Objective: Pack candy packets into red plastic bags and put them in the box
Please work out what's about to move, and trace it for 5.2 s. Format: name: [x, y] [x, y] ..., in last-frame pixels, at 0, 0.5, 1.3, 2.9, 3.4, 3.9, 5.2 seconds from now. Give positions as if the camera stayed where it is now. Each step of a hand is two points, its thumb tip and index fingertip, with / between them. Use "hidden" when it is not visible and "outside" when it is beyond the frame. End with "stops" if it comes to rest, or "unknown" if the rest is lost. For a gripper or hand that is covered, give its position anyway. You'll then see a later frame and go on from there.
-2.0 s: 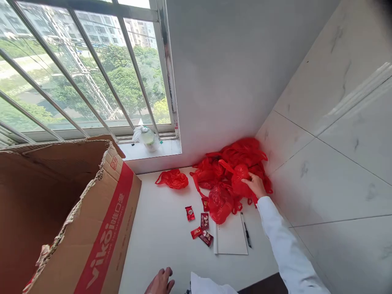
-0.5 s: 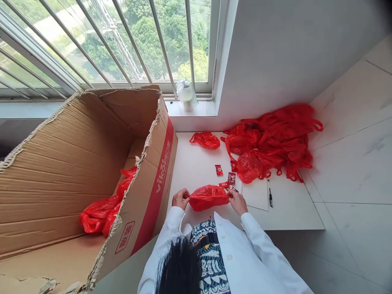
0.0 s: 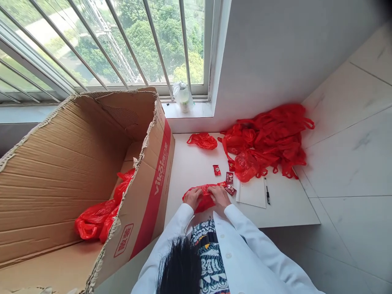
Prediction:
red plastic bag of candy: [205, 197] [207, 197] [207, 205] [204, 207] [205, 204] [203, 207] [205, 201]
dark red candy packet: [230, 189] [230, 189] [230, 189] [230, 189] [230, 189] [212, 195] hidden
left hand: [200, 198]/[203, 197] [198, 201]/[199, 200] [184, 208]/[183, 216] [193, 229]/[185, 200] [196, 221]/[187, 194] [190, 223]/[183, 195] [187, 223]/[185, 196]
right hand: [213, 194]/[208, 194] [217, 194]/[218, 193] [231, 198]/[232, 190] [214, 201]/[210, 202] unknown

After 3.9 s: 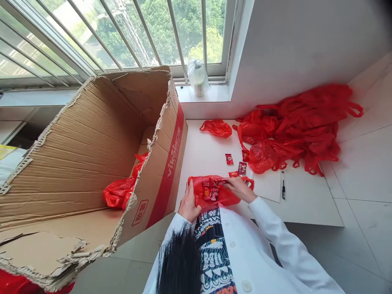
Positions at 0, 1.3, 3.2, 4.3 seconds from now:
right hand: [228, 184]/[221, 184] [238, 188]/[233, 181] [201, 183]/[200, 182] [207, 183]/[203, 184]

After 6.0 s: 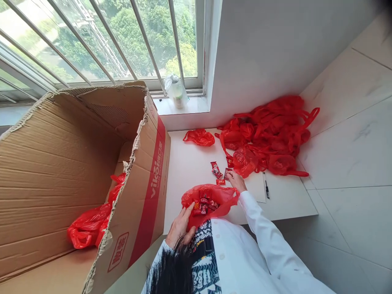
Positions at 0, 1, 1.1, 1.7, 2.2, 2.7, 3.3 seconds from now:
red plastic bag of candy: [207, 202] [198, 207] [198, 205] [201, 207] [213, 211] [208, 206] [206, 211]
left hand: [190, 228]/[195, 203] [178, 218]/[167, 203] [180, 218]/[167, 203] [210, 215]/[206, 197] [208, 198]/[210, 204] [207, 211]/[205, 213] [200, 207]/[200, 209]
right hand: [228, 174]/[225, 174] [230, 197]/[225, 188] [230, 197]/[224, 192] [214, 208]/[201, 206] [209, 198]/[207, 199] [211, 204]/[206, 206] [203, 200]/[199, 202]

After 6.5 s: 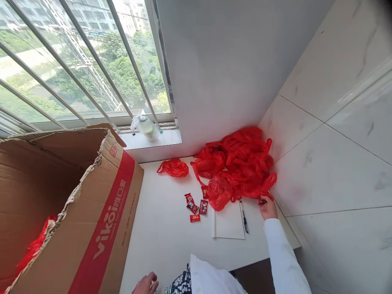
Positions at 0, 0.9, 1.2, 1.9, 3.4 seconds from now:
red plastic bag of candy: [255, 187] [168, 246] [170, 243] [172, 251] [168, 257]
left hand: [155, 280]/[160, 285] [157, 259]/[165, 240] [161, 238]/[165, 225] [151, 264]/[154, 245] outside
right hand: [261, 196]/[263, 198] [173, 249]/[168, 241] [174, 236]/[177, 228] [192, 252]/[190, 234] [165, 266]/[154, 265]

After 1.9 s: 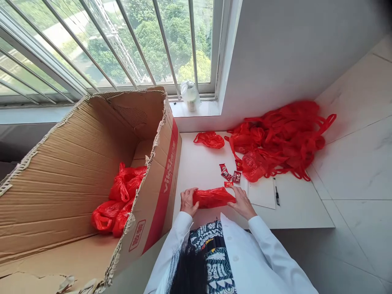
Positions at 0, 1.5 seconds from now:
left hand: [198, 202]/[199, 190] [201, 217]/[208, 220]
right hand: [231, 201]/[228, 188] [218, 201]/[209, 199]

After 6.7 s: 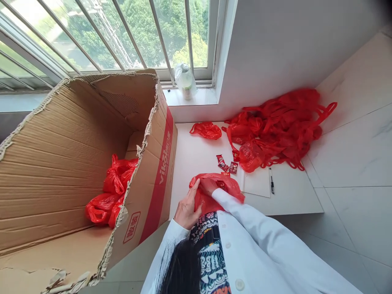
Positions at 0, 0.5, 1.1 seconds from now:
left hand: [197, 207]/[201, 181] [191, 201]/[193, 178] [199, 204]/[200, 178]

